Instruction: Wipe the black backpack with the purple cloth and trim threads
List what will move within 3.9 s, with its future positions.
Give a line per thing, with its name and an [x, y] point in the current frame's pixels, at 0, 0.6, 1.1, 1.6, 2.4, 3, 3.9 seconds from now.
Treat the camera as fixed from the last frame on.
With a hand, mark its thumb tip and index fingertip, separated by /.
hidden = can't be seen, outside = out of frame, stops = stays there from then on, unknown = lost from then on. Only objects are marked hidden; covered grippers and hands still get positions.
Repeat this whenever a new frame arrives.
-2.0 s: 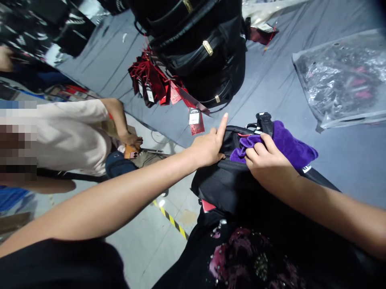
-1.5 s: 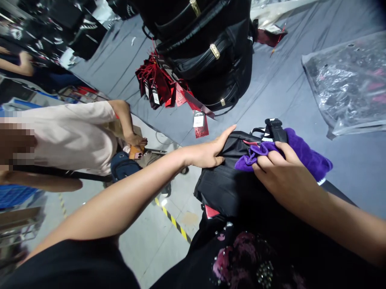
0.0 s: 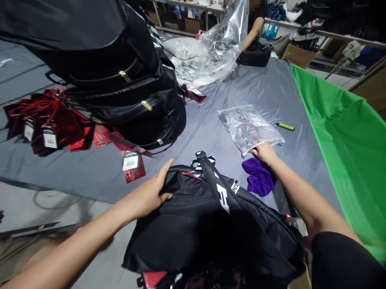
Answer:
black backpack with striped straps and red corners: [211, 225] [214, 229] [200, 249] [187, 242] [189, 238] [206, 235] hidden
left hand: [171, 191]/[171, 160] [171, 193]/[172, 159] [172, 197]/[167, 158] [165, 210]/[154, 191] [163, 209]/[154, 192] [164, 204]/[155, 195] unknown
right hand: [250, 149]/[253, 144] [260, 151]/[257, 152] [185, 190]/[183, 190] [182, 194]/[186, 199] [164, 197]/[165, 199] [188, 199]/[195, 197] [278, 278]/[244, 191]

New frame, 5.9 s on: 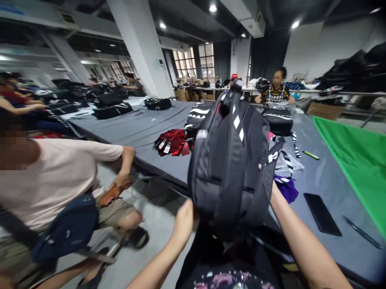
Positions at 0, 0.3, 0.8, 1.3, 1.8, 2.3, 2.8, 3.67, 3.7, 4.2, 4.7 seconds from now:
black backpack with striped straps and red corners: [221, 153] [229, 193] [224, 192] [224, 185] [222, 179] stops
purple cloth: [287, 189] [287, 189] [287, 189] [287, 189] [287, 189] [283, 191] [256, 175] [264, 172] [263, 173] [265, 188] [261, 178]
left hand: [189, 197]/[197, 202] [226, 209]/[229, 201] [250, 191]/[248, 183] [250, 174]/[242, 171] [246, 180]/[242, 173] [255, 182]/[246, 174] [250, 180]/[246, 173] [243, 181]/[243, 174] [244, 181]/[243, 174] [244, 179]/[243, 175] [248, 179]/[244, 176]

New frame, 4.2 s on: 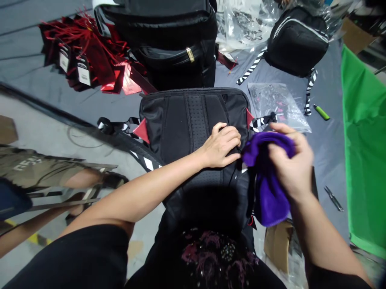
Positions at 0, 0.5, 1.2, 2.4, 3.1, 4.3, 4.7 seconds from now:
purple cloth: [268, 170] [262, 151] [256, 131] [251, 137] [250, 141] [265, 150] [257, 145]
left hand: [240, 156]/[239, 147] [246, 157]/[239, 149] [237, 147]/[236, 146] [235, 150]/[235, 150] [236, 149]/[236, 148] [237, 144]/[236, 145] [236, 145]/[236, 145]

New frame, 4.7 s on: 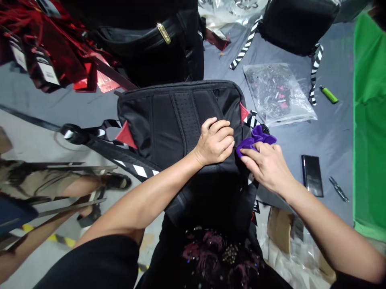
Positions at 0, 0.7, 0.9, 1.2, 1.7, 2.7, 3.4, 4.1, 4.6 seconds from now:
purple cloth: [256, 140] [245, 143] [243, 134] [242, 132] [244, 141] [241, 133] [245, 131] [244, 140] [244, 135]
right hand: [241, 157]/[239, 151] [236, 139]/[246, 134] [238, 139]/[247, 133] [237, 136]/[246, 134] [237, 139]/[245, 135] [236, 137]/[244, 133] [237, 131]/[239, 132] [237, 143]/[244, 139] [237, 140]/[246, 138]

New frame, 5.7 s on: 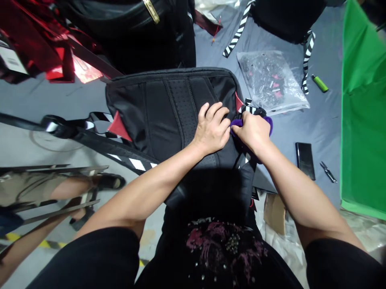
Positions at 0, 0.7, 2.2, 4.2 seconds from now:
black backpack with striped straps and red corners: [187, 140] [188, 191] [216, 184] [215, 177]
purple cloth: [242, 123] [277, 183] [258, 153] [273, 111]
left hand: [231, 129]/[232, 126] [226, 186]/[210, 181] [210, 153]/[234, 114] [213, 141]/[227, 107]
right hand: [236, 130]/[243, 126] [263, 175]/[270, 168] [231, 177]/[228, 171] [257, 139]/[246, 125]

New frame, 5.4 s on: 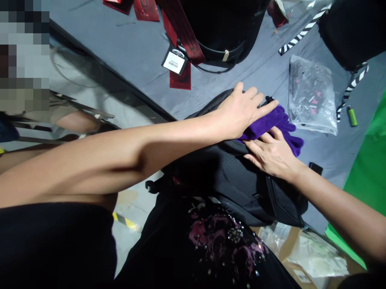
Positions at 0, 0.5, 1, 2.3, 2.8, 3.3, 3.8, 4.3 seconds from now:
black backpack with striped straps and red corners: [238, 165] [236, 164] [239, 163] [244, 172] [242, 172] [239, 171] [234, 171] [233, 170]
purple cloth: [273, 125] [274, 126] [314, 132] [279, 137] [279, 137] [267, 128] [263, 127] [269, 133]
left hand: [251, 121]/[278, 102] [251, 129]/[278, 103] [248, 125]/[279, 100] [224, 130]/[264, 88] [225, 121]/[242, 76] [222, 113]/[245, 80] stops
right hand: [247, 155]/[242, 147] [245, 154]/[246, 148] [344, 122]/[333, 124] [246, 152]/[247, 141] [249, 152]/[248, 142] [232, 150]/[229, 134] [227, 151]/[226, 130] [232, 146]/[234, 134]

